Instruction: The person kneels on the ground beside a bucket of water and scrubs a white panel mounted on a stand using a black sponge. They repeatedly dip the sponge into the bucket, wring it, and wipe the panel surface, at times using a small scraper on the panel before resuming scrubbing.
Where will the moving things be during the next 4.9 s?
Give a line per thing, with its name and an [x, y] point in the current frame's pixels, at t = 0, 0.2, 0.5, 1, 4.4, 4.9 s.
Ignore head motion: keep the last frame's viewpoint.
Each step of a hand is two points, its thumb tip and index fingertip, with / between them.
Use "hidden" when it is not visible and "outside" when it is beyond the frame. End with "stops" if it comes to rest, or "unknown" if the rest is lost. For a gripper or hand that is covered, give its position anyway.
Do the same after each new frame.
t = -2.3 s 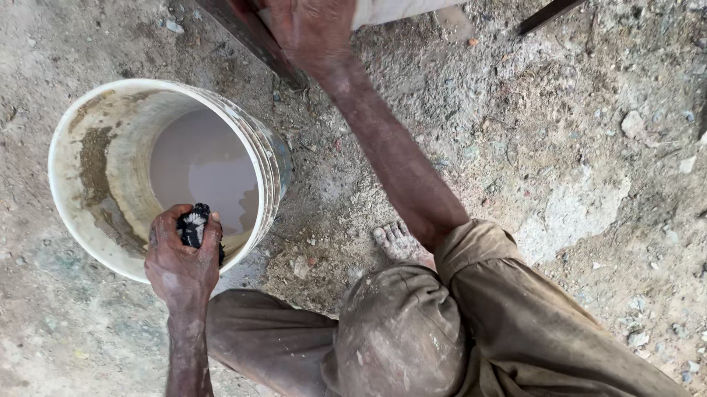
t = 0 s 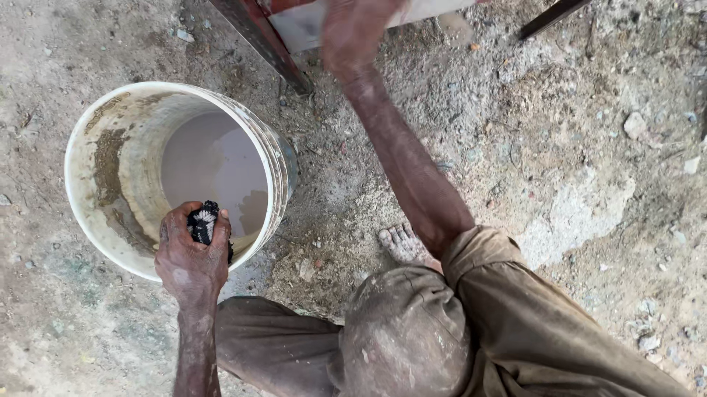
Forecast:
black sandpaper sheet: hidden hidden hidden outside [451, 137] [470, 146]

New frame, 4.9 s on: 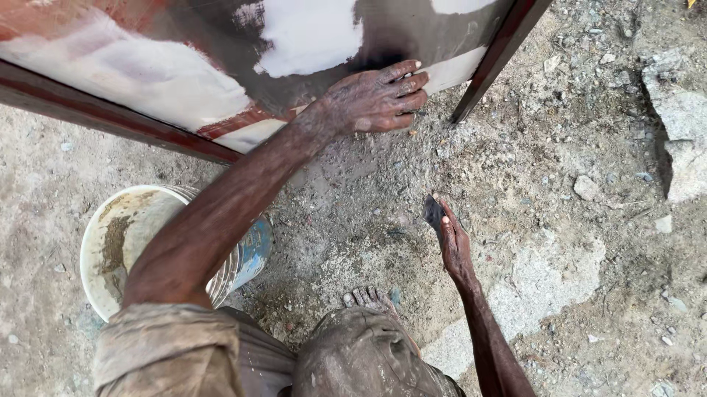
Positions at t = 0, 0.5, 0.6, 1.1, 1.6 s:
black wet sponge rag: hidden hidden hidden [181, 222] [162, 270]
black sandpaper sheet: [434, 214] [424, 210] [433, 214] [377, 209] [232, 229]
left hand: [383, 106]/[409, 106] [436, 59]/[488, 39] [426, 67]/[473, 56] [196, 214]/[179, 204] [172, 256]/[158, 256]
right hand: [437, 212]/[436, 195] [440, 215]/[436, 198] [446, 216]/[441, 199] [379, 215]/[375, 196] [211, 224]/[211, 223]

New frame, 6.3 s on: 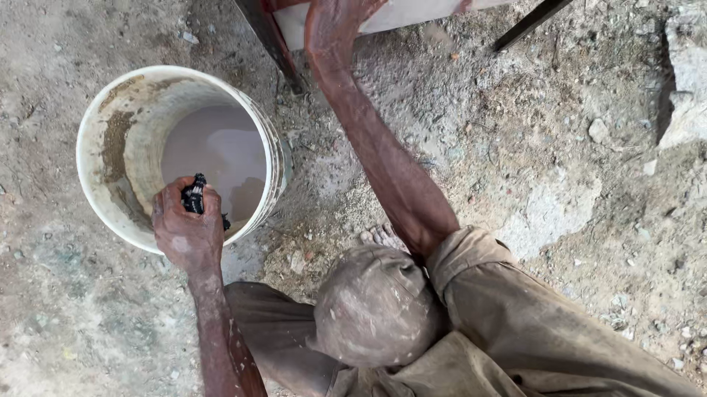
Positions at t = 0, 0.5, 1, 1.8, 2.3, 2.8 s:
black wet sponge rag: [196, 197] [178, 163] [190, 161] [203, 158] [215, 171] hidden
black sandpaper sheet: hidden [414, 34] [472, 103] [417, 133] [414, 137] [404, 138]
left hand: [205, 193]/[191, 185] [212, 145]/[190, 130] unknown

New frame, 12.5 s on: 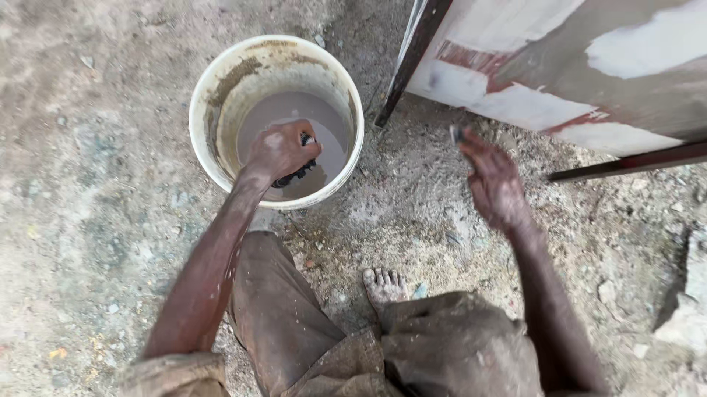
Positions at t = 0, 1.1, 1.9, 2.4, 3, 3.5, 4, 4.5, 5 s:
black wet sponge rag: [297, 162] hidden hidden hidden [370, 85] [245, 148] [249, 155] [239, 161] [240, 164]
black sandpaper sheet: [458, 138] [427, 219] [432, 232] [425, 231] [437, 206] [306, 155] [316, 113] [445, 67] [434, 69]
right hand: [481, 166]/[460, 139] [435, 225]/[429, 208] [442, 237]/[431, 219] [434, 238]/[425, 223] [438, 209]/[436, 185] [295, 141]/[294, 133] [335, 126]/[333, 110] [434, 73]/[474, 76] [430, 49]/[440, 55]

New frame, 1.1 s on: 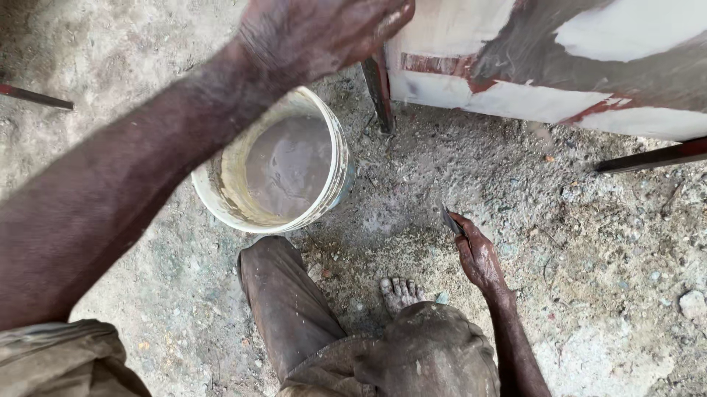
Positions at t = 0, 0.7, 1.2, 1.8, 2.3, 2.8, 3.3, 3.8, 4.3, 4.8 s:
black wet sponge rag: hidden hidden hidden [352, 101] [257, 171] [257, 179] [247, 187] stops
black sandpaper sheet: [451, 222] [458, 235] [450, 234] [448, 212] [319, 169] [314, 132] [433, 67] [418, 72] [430, 66] [448, 73]
right hand: [459, 228]/[454, 210] [467, 241]/[459, 221] [459, 243]/[453, 226] [448, 216]/[447, 189] [307, 157]/[307, 148] [333, 142]/[330, 126] [421, 76]/[468, 70] [411, 52]/[422, 57] [416, 49]/[436, 48] [424, 53]/[443, 49]

